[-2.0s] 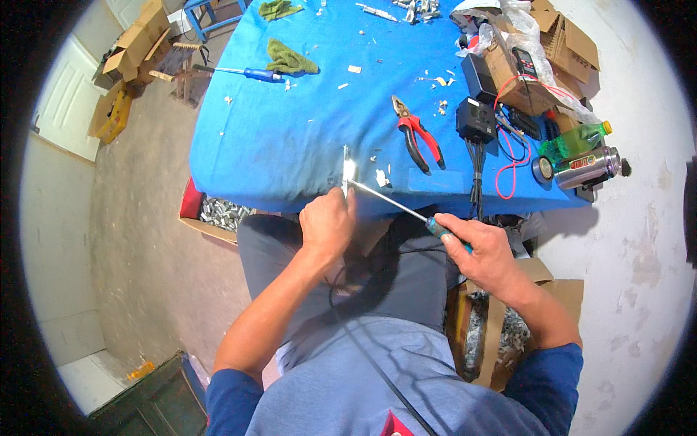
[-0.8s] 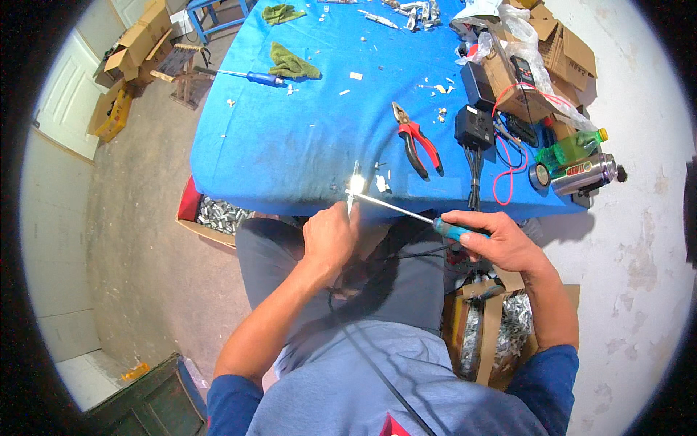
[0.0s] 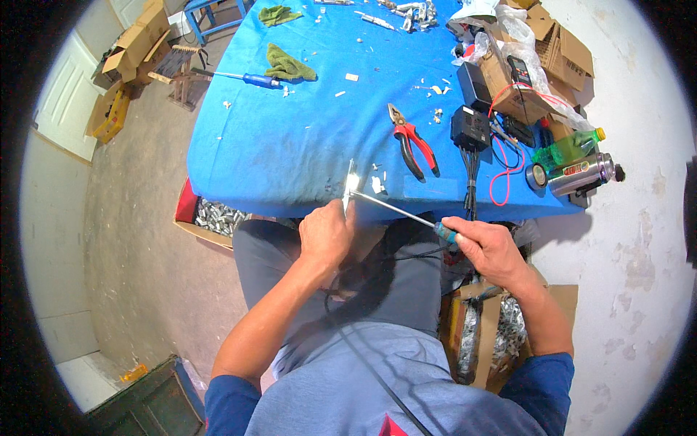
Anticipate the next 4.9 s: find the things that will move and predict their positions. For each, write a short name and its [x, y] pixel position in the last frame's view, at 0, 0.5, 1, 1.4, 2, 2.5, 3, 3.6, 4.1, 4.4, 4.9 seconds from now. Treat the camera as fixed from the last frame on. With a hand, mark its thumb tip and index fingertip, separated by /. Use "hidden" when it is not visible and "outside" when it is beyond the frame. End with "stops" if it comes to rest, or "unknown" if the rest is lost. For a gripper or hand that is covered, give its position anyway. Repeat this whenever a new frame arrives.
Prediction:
teal-handled screwdriver: [427, 222] [416, 230] [421, 235] [412, 231] [416, 229] [415, 223] [420, 227] [421, 212] [424, 205] [428, 217] [421, 220]
right hand: [458, 239]/[448, 219] [447, 234]/[430, 233] [449, 257]/[442, 238] [441, 256]/[436, 228] [443, 250]/[429, 230] [439, 250]/[433, 225] [445, 246]/[436, 227] [447, 231]/[438, 215] [452, 223]/[443, 206] [456, 231]/[447, 215] [448, 231]/[434, 220]

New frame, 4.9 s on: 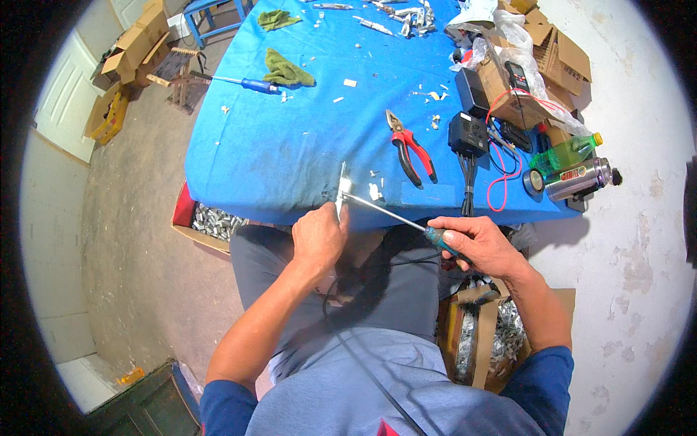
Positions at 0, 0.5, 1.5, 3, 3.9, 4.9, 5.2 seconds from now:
teal-handled screwdriver: [418, 227] [417, 222] [421, 228] [418, 229] [416, 226] [412, 230] [391, 181]
white plastic inner frame: [341, 193] [345, 189] [343, 192] [343, 194] [346, 194] [337, 193] [350, 205]
small silver motor: [345, 185] [350, 179] [347, 183] [347, 183] [351, 185] [340, 190] [351, 200]
left hand: [345, 208]/[331, 221] [347, 201]/[332, 215] [346, 204]/[332, 217] [347, 205]/[332, 219] [351, 205]/[337, 220] [342, 204]/[337, 224] [354, 217]/[348, 243]
right hand: [446, 237]/[432, 226] [442, 246]/[433, 223] [446, 240]/[431, 227] [448, 245]/[432, 228] [438, 245]/[432, 229] [433, 251]/[429, 231] [389, 222]/[394, 213]

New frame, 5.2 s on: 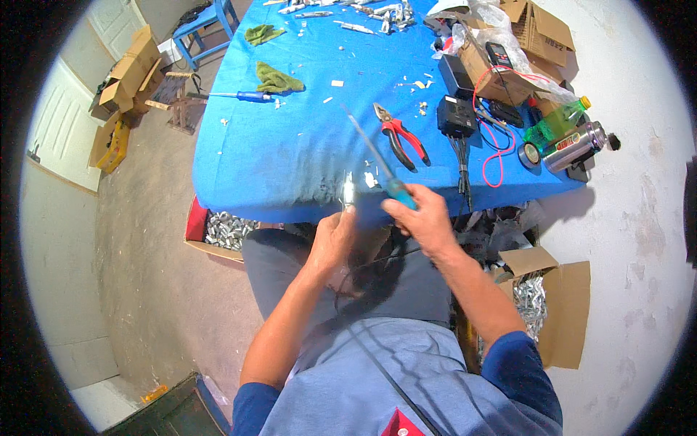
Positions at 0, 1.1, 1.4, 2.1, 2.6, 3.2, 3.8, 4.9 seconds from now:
teal-handled screwdriver: [384, 169] [340, 177] [333, 183] [337, 185] [332, 181] [325, 190] [350, 167] [375, 153]
white plastic inner frame: [348, 196] [350, 225] [346, 223] [341, 224] [340, 221] [340, 223] [344, 222] [350, 218]
small silver motor: [348, 191] hidden hidden hidden hidden hidden hidden [348, 214]
left hand: [353, 206]/[350, 232] [371, 236]/[371, 249] [370, 232]/[370, 251] [365, 241]/[366, 263] [369, 241]/[365, 256] [367, 242]/[367, 252] [373, 243]/[364, 266] [368, 235]/[366, 248]
right hand: [386, 207]/[392, 199] [352, 217]/[362, 193] [351, 223]/[355, 200] [351, 234]/[349, 207] [346, 228]/[353, 202] [350, 225]/[351, 201] [357, 219]/[348, 207] [361, 206]/[358, 187]

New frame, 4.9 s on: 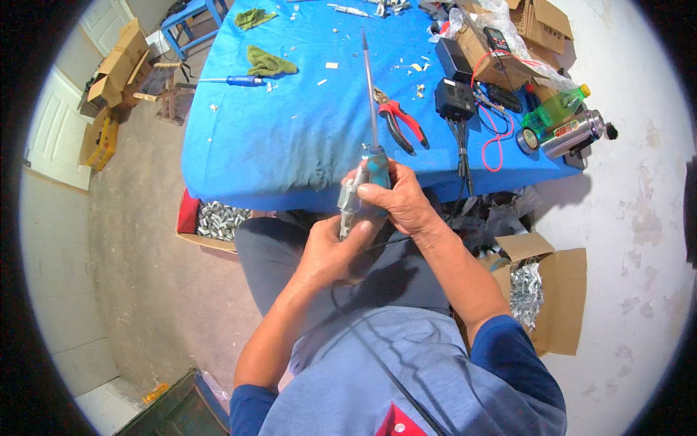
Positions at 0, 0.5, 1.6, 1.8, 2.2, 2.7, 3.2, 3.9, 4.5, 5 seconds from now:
teal-handled screwdriver: [375, 135] [405, 182] [406, 204] [406, 198] [412, 192] [412, 195] [414, 191] [414, 185] [403, 188] [395, 203]
white plastic inner frame: [348, 203] [336, 163] [337, 155] [335, 155] [333, 180] [335, 180] [335, 179] [336, 178] [330, 171] [327, 166]
small silver motor: [346, 198] hidden hidden hidden [326, 170] [328, 171] [328, 170] [329, 169] [323, 163] [319, 160]
left hand: [368, 220]/[365, 234] [344, 200]/[336, 215] [346, 193]/[332, 206] [343, 192]/[329, 206] [339, 193]/[325, 210] [340, 193]/[327, 210] [341, 193]/[329, 209] [341, 191]/[330, 208] [337, 187]/[328, 203] [335, 182]/[325, 197]
right hand: [360, 190]/[356, 170] [431, 212]/[428, 184] [441, 225]/[428, 207] [441, 217]/[428, 199] [448, 204]/[432, 191] [449, 208]/[433, 192] [450, 202]/[436, 190] [450, 193]/[434, 180] [439, 199]/[425, 187] [424, 228]/[414, 207]

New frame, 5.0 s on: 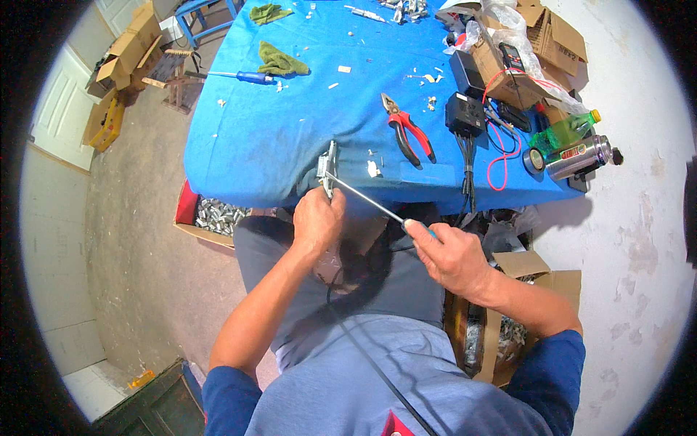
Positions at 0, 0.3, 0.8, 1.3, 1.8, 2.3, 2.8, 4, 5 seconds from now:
teal-handled screwdriver: [396, 217] [400, 205] [383, 202] [400, 192] [417, 168] [487, 225] [583, 307] [423, 219] [380, 143]
white plastic inner frame: [330, 173] [327, 175] [345, 186] [332, 172] [355, 196] [451, 258] [549, 311] hidden hidden
white plastic scrap: [372, 169] [372, 169] [372, 169] [372, 169] [372, 169] [372, 169] [372, 169] [360, 199] hidden
left hand: [337, 190]/[326, 204] [336, 191]/[327, 208] [349, 200]/[341, 217] [339, 190]/[335, 206] [366, 219]/[359, 237] [403, 287]/[385, 291] [324, 256]/[316, 268] [330, 251]/[327, 262] [329, 250]/[329, 262]
right hand: [423, 244]/[414, 222] [430, 229]/[418, 207] [411, 214]/[399, 203] [427, 210]/[416, 195] [408, 210]/[412, 200] [461, 253]/[474, 248] [565, 314]/[563, 319] [441, 241]/[441, 218] [393, 176]/[403, 153]

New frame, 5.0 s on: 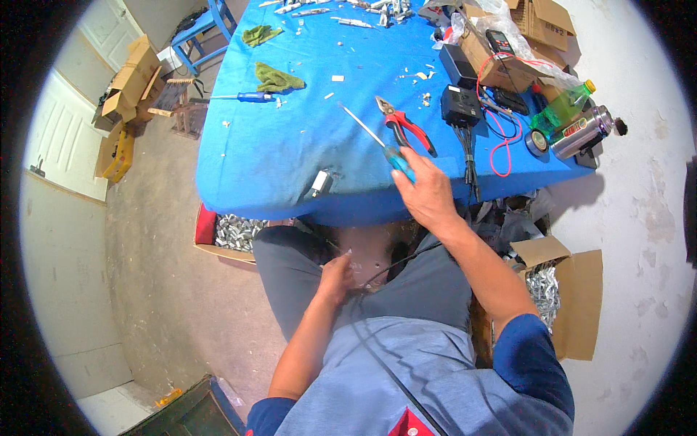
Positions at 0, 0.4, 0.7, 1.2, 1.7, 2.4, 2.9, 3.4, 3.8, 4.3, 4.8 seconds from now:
teal-handled screwdriver: [381, 144] [359, 97] [361, 104] stops
small silver motor: [321, 181] [321, 181] [321, 181] [324, 187] [350, 223] hidden hidden hidden hidden hidden hidden
left hand: [346, 254]/[347, 266] [343, 255]/[345, 262] [345, 254]/[349, 262] [345, 252]/[345, 263] [337, 246]/[343, 261] [344, 248]/[347, 259] [346, 239]/[347, 248] [310, 226]/[309, 235] [305, 226]/[306, 233] [308, 222]/[308, 228] [321, 237]/[319, 241]
right hand: [397, 174]/[404, 151] [366, 130]/[373, 108] [341, 161]/[342, 141] [336, 191]/[334, 178] [359, 212]/[343, 210] [285, 290]/[282, 281] [316, 377]/[321, 371] [289, 370]/[301, 373] [280, 394]/[284, 391] [284, 386]/[289, 388] [365, 75]/[367, 73]

